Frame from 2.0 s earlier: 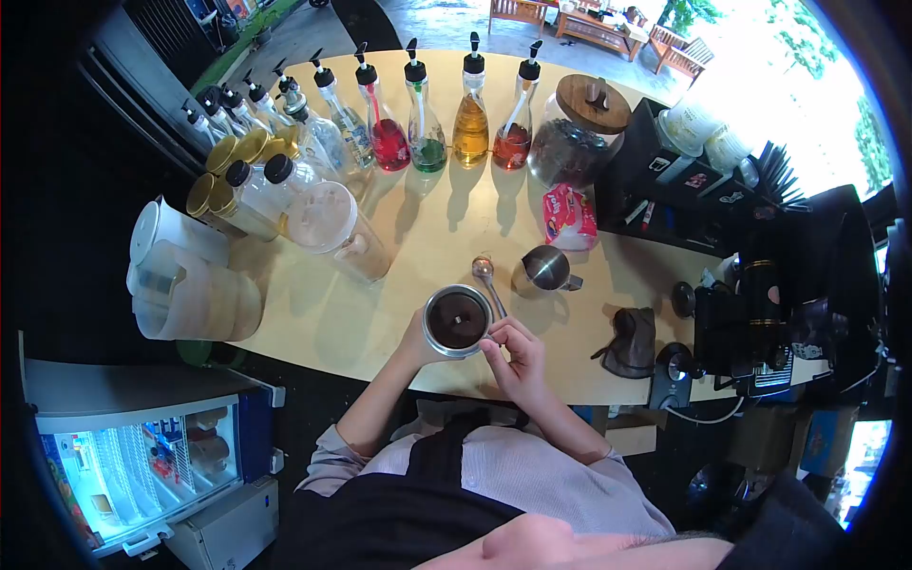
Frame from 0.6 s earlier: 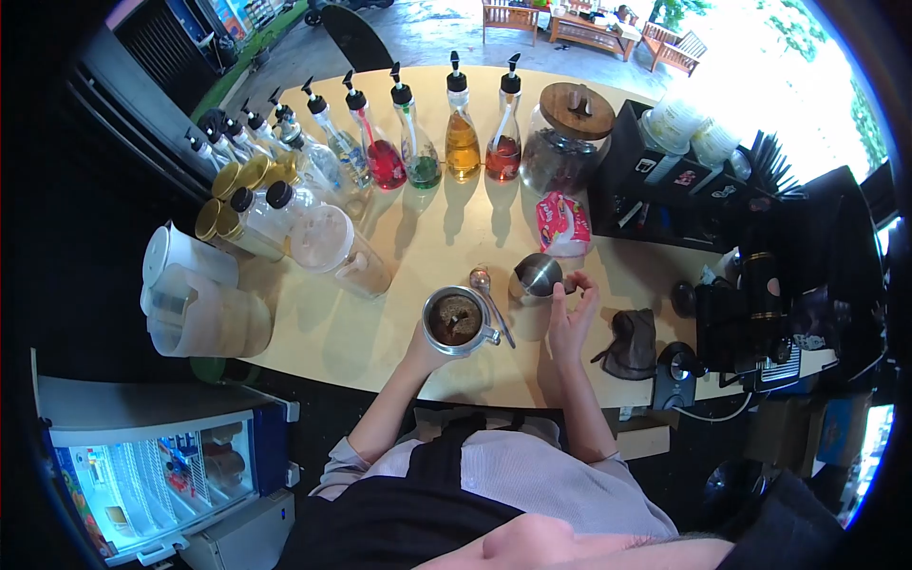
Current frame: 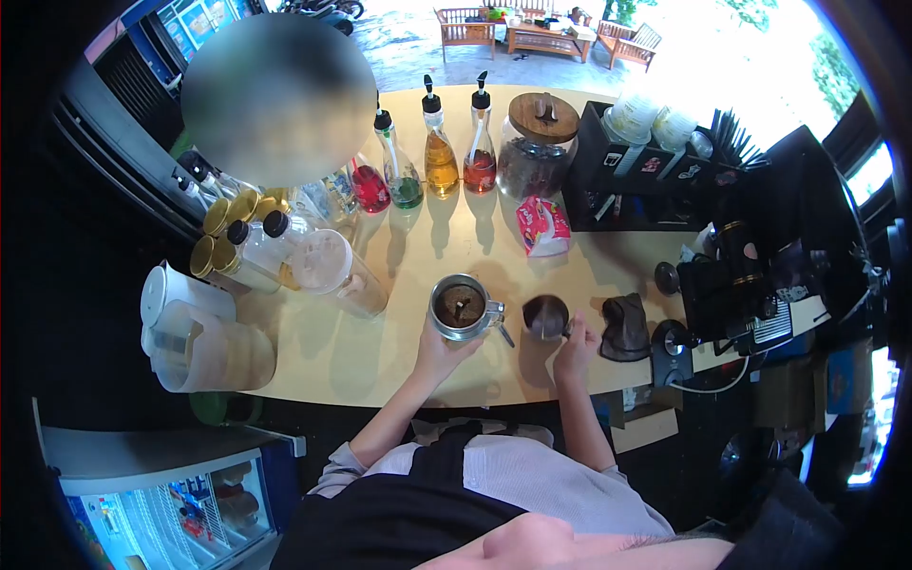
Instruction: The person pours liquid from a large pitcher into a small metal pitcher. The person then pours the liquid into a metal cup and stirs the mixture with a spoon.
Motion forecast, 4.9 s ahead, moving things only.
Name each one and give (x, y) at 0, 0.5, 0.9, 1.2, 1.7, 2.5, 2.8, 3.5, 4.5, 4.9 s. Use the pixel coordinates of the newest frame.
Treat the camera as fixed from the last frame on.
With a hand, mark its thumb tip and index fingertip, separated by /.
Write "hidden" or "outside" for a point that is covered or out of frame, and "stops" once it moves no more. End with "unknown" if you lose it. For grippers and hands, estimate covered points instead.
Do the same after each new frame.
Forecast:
small metal pitcher: (546, 318) (397, 391) (318, 363) stops
large translucent plastic pitcher: (211, 351) (211, 351) (211, 351) (211, 351) (204, 339) (213, 356) (221, 357) (228, 358) (233, 353) (236, 353)
left hand: (481, 344)/(457, 302) (369, 378)/(365, 351) (288, 391)/(286, 375) (233, 403)/(238, 402) (201, 353)/(206, 337) (184, 362)/(190, 345) (180, 361)/(189, 345) (175, 354)/(186, 342) (181, 349)/(190, 339) (183, 348)/(192, 339)
right hand: (579, 313)/(570, 335) (430, 366)/(430, 396) (338, 353)/(337, 375) (322, 370)/(330, 369) (219, 393)/(234, 326) (214, 416)/(234, 353) (212, 417)/(231, 364) (214, 416)/(235, 366) stops

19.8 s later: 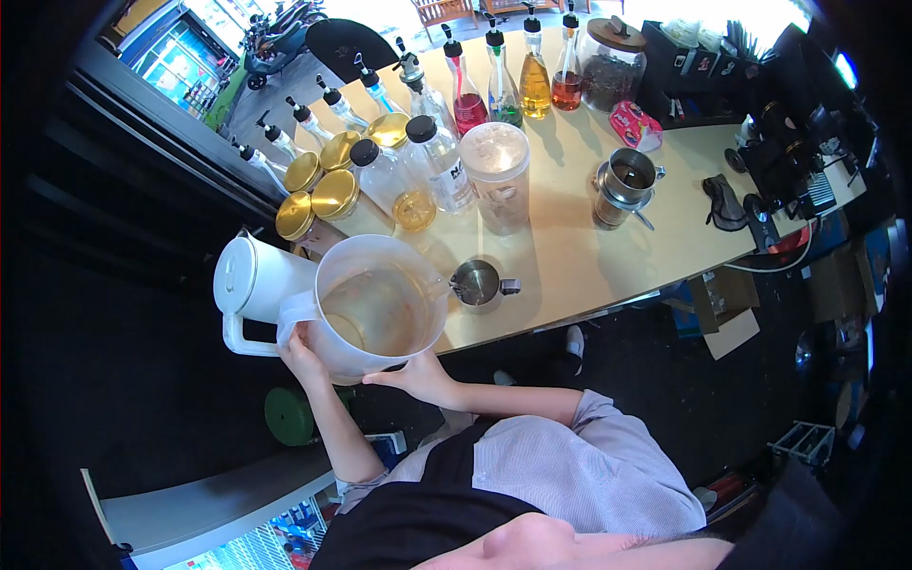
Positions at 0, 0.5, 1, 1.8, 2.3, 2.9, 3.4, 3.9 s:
small metal pitcher: (476, 284) (476, 284) (476, 284) (477, 285) (486, 284) (602, 255) (682, 224) (692, 181)
large translucent plastic pitcher: (378, 306) (375, 295) (325, 294) (334, 309) stops
left hand: (287, 322)/(299, 309) (287, 313)/(303, 302) (293, 314)/(304, 293) (418, 357)/(442, 338) (445, 295)/(461, 273) (557, 257)/(575, 240) (591, 230)/(586, 208) (637, 215)/(615, 190)
right hand: (367, 383)/(386, 322) (365, 374)/(398, 305) (355, 363)/(390, 276) (514, 286)/(516, 281) (513, 266)/(519, 289) (630, 240)/(629, 260) (705, 211)/(706, 230) (709, 166)/(713, 180)

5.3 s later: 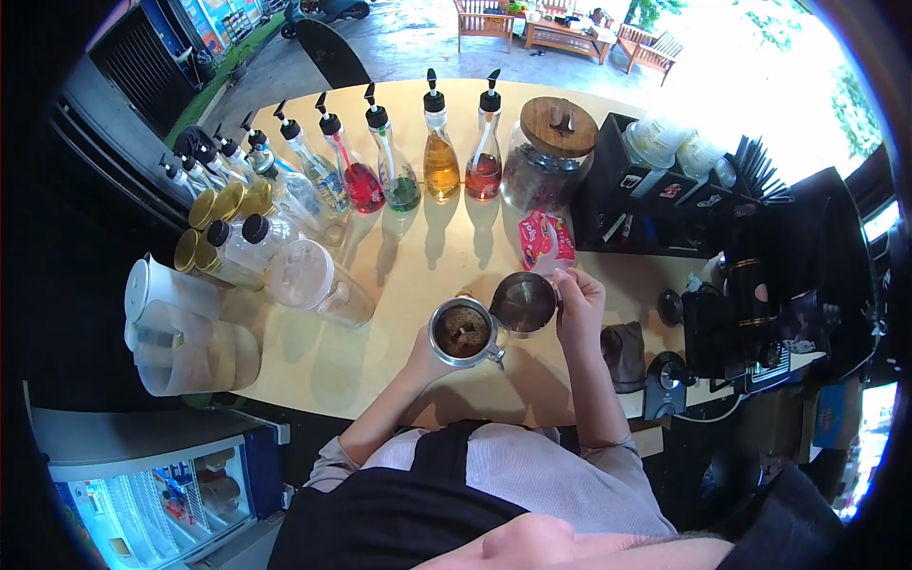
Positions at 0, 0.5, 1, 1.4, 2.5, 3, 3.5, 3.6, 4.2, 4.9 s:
small metal pitcher: (524, 304) (521, 301) (520, 300) (520, 300) (518, 299) (517, 297) (516, 297) (516, 297) (516, 297) (540, 321)
right hand: (558, 269)/(560, 294) (556, 265)/(562, 295) (555, 264)/(557, 294) (556, 264)/(557, 294) (554, 261)/(564, 293) (551, 258)/(564, 290) (550, 256)/(562, 289) (551, 256)/(560, 289) (551, 257)/(560, 289) (569, 303)/(568, 316)

